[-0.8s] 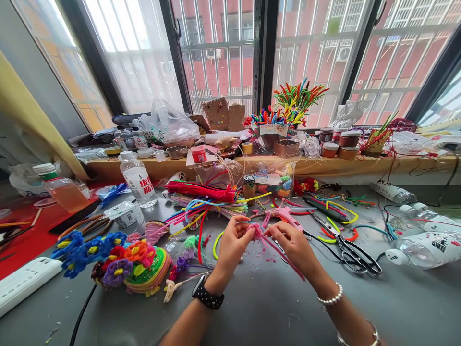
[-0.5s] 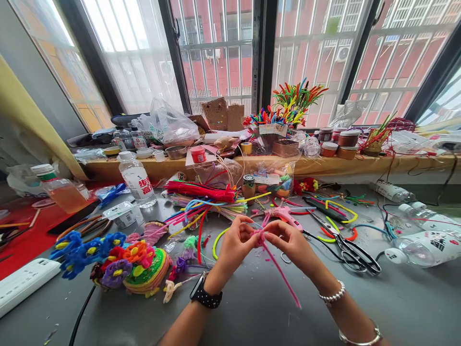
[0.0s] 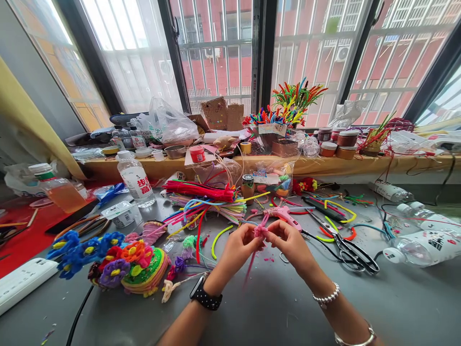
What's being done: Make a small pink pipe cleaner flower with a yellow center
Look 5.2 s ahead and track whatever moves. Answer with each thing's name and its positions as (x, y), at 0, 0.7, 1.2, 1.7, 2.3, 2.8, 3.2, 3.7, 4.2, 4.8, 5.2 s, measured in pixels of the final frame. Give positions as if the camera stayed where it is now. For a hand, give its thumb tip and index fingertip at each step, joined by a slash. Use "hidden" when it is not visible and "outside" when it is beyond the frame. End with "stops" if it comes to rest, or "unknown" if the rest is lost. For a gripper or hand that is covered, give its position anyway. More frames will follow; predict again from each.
pink pipe cleaner flower: (261, 232) (264, 227) (258, 231) (259, 233) (260, 231) (261, 234) (258, 235) (256, 237) (256, 235) (259, 242) (260, 244)
left hand: (267, 237)/(263, 236) (265, 237)/(264, 235) (263, 234)/(265, 233) (265, 236)/(266, 237) (265, 234)/(266, 233) (265, 236)/(266, 238) (261, 238)/(263, 243) (261, 241)/(262, 250) (263, 238)/(262, 243) (264, 245)/(265, 248) (265, 246)/(266, 250)
right hand: (264, 231)/(266, 233) (270, 225)/(267, 227) (262, 235)/(260, 235) (264, 235)/(263, 240) (267, 234)/(262, 231) (266, 235)/(262, 238) (263, 236)/(259, 231) (261, 238)/(257, 239) (261, 239)/(256, 240) (265, 238)/(254, 233) (267, 241)/(261, 241)

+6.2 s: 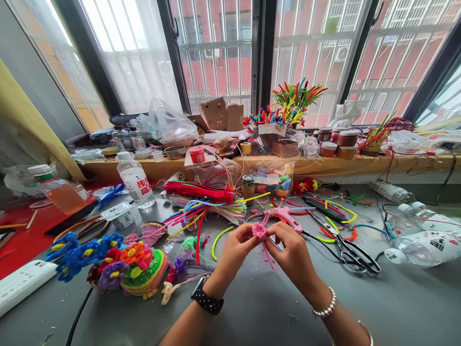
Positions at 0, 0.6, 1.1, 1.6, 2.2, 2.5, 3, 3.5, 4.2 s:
left hand: (265, 236)/(263, 231) (266, 241)/(268, 240) (265, 238)/(267, 240) (266, 239)/(268, 243) (265, 238)/(266, 245) (267, 241)/(271, 247) (266, 237)/(270, 243) (254, 233)/(259, 225) (260, 232)/(258, 223)
right hand: (264, 236)/(263, 239) (268, 238)/(261, 234) (267, 234)/(263, 234) (269, 234)/(265, 237) (269, 238)/(264, 233) (270, 238)/(267, 239) (270, 237)/(266, 234) (273, 239)/(264, 239) (266, 237)/(265, 227)

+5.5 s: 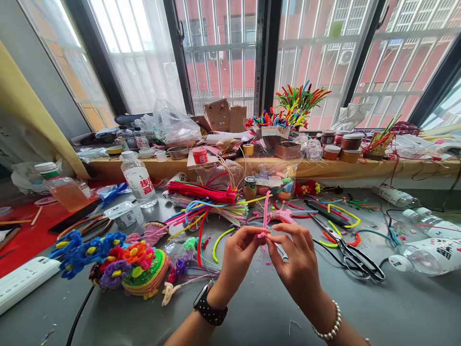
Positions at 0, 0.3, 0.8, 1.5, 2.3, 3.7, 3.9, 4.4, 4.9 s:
pink pipe cleaner flower: (264, 235) (266, 237) (263, 234) (263, 233) (266, 236) (268, 249) (266, 251) (256, 246) (259, 240)
left hand: (264, 237)/(267, 234) (265, 239)/(268, 235) (264, 236)/(265, 231) (261, 235)/(262, 232) (263, 239)/(267, 235) (266, 251)/(269, 249) (265, 252)/(266, 251) (254, 246)/(255, 245) (263, 245)/(265, 243)
right hand: (272, 240)/(268, 240) (272, 241)/(271, 243) (274, 238)/(268, 233) (270, 239)/(266, 232) (272, 239)/(266, 237) (277, 231)/(276, 239) (277, 232)/(275, 240) (271, 237)/(273, 247) (263, 240)/(261, 241)

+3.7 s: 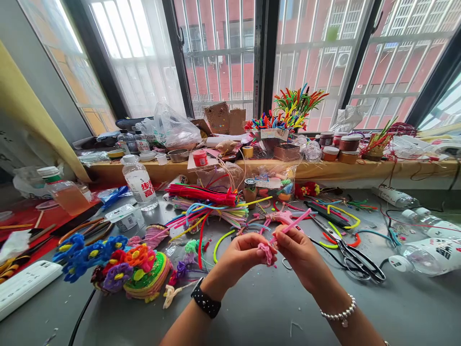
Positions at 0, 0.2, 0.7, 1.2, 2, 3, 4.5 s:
pink pipe cleaner flower: (268, 250) (267, 252) (256, 248) (259, 242) (263, 241) (263, 237) (262, 243)
left hand: (266, 253)/(269, 250) (266, 253)/(266, 252) (255, 247)/(255, 247) (264, 247)/(265, 244) (261, 244)/(262, 248) (258, 236)/(268, 236) (269, 253)/(264, 237)
right hand: (277, 233)/(276, 240) (277, 233)/(275, 242) (271, 238)/(273, 249) (263, 241)/(261, 242) (263, 253)/(265, 233) (275, 242)/(266, 242) (267, 246)/(267, 249)

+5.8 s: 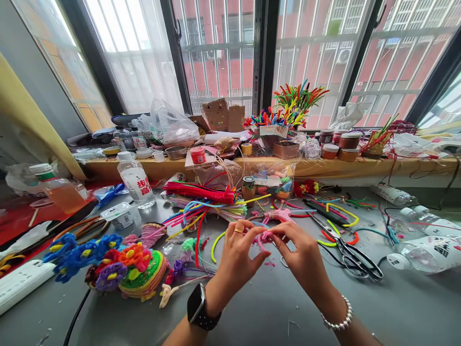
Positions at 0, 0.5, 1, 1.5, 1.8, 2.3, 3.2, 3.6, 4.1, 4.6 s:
left hand: (271, 252)/(268, 231) (266, 241)/(267, 235) (264, 239)/(267, 232) (263, 241)/(266, 234) (261, 238)/(263, 232) stops

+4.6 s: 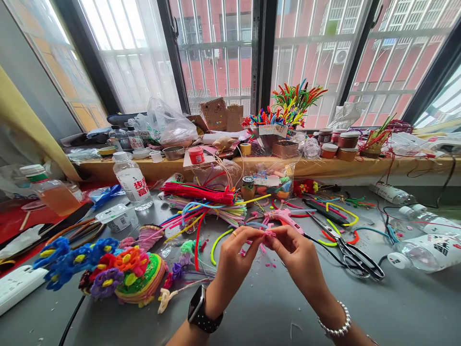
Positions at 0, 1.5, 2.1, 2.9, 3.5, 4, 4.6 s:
pink pipe cleaner flower: (267, 234) (261, 242) (266, 248) (237, 221) (239, 225) (251, 231) (261, 243)
left hand: (260, 241)/(264, 234) (263, 241)/(267, 235) (270, 251)/(273, 245) (235, 223)/(236, 216) (237, 222)/(241, 219) (251, 230)/(254, 227) (265, 259)/(266, 240)
right hand: (270, 237)/(268, 235) (277, 228)/(266, 226) (284, 224)/(273, 231) (300, 212)/(295, 211) (297, 231)/(293, 226) (292, 228)/(301, 207) (273, 245)/(265, 241)

